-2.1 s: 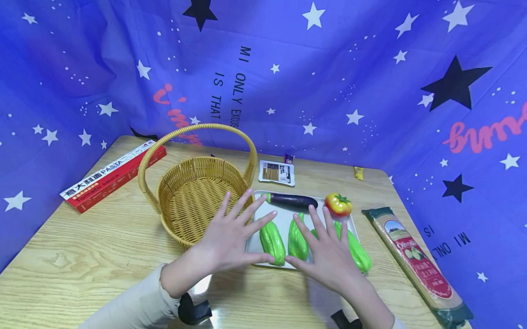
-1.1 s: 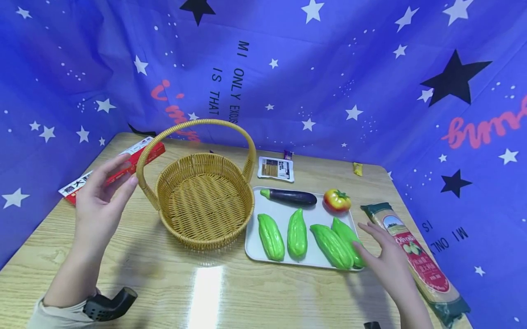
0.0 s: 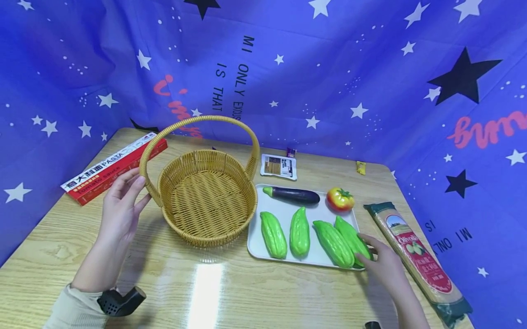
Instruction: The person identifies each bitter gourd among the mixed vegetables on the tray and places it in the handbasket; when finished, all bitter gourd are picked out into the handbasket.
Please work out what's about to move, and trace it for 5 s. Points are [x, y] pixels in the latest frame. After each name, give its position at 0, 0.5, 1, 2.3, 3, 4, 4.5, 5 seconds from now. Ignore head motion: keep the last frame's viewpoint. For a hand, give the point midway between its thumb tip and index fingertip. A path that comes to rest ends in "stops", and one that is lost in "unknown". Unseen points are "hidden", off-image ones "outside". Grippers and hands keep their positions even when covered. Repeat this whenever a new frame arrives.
green bitter gourd: [352, 239] [352, 239] [356, 231] [273, 191] [226, 187] [212, 202] [213, 210] [216, 224]
right hand: [362, 241] [362, 243] [366, 235] [288, 193] [243, 186] [229, 198] [230, 204] [229, 216]

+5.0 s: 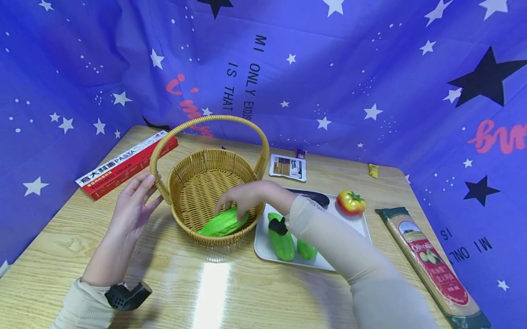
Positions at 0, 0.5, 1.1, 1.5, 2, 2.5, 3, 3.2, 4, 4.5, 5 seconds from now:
green bitter gourd: [349, 253] [349, 253] [349, 253] [349, 253] [349, 253] [349, 253] [349, 253] [352, 247] [352, 246] [350, 224] [316, 189]
right hand: [237, 216] [240, 220] [237, 215] [255, 176] [361, 193] [372, 229] [355, 242] [352, 246] [354, 244] [349, 225] [321, 191]

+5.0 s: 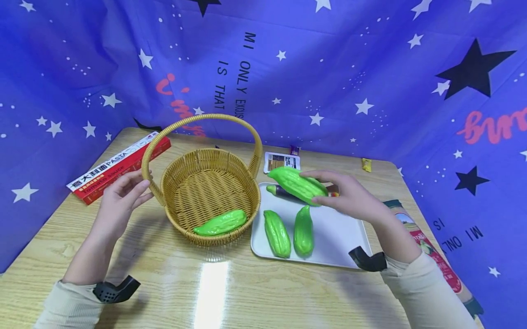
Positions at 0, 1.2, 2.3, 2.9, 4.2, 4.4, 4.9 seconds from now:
green bitter gourd: [298, 186] [215, 169] [208, 197] [214, 208] stops
right hand: [313, 187] [232, 166] [225, 191] [232, 200] [262, 159] [295, 165] [337, 204]

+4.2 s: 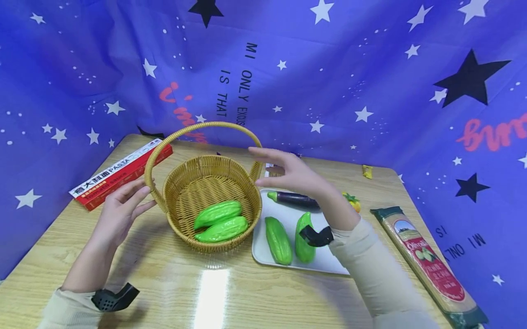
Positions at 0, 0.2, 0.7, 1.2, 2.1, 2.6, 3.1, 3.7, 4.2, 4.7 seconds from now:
green bitter gourd: [305, 239] [305, 239] [305, 239] [305, 239] [306, 238] [319, 225] [315, 208] [287, 190] [251, 178] [219, 182]
right hand: [264, 165] [296, 171] [338, 210] [324, 228] [315, 234] [327, 224] [322, 212] [297, 194] [265, 181] [237, 179]

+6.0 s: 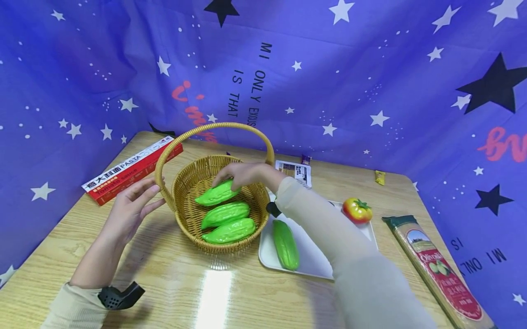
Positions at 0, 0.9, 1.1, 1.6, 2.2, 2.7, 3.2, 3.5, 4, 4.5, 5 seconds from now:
green bitter gourd: [285, 245] [285, 245] [285, 245] [285, 245] [285, 245] [285, 245] [285, 245] [285, 245] [285, 245] [287, 244] [295, 234]
right hand: [234, 188] [239, 194] [239, 195] [238, 195] [228, 165] [263, 169] [313, 195] [316, 210] [299, 233] [295, 241] [305, 231]

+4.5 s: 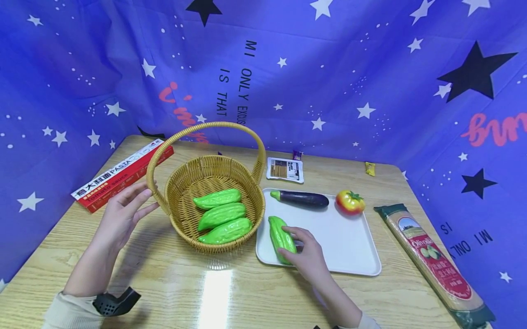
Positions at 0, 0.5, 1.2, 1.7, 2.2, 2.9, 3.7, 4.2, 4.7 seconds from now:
green bitter gourd: [282, 239] [289, 228] [293, 209] [284, 196] [275, 185] [255, 176] [229, 168] [210, 164] [207, 173]
right hand: [289, 236] [299, 225] [304, 209] [295, 196] [286, 186] [267, 177] [243, 167] [225, 162] [221, 170]

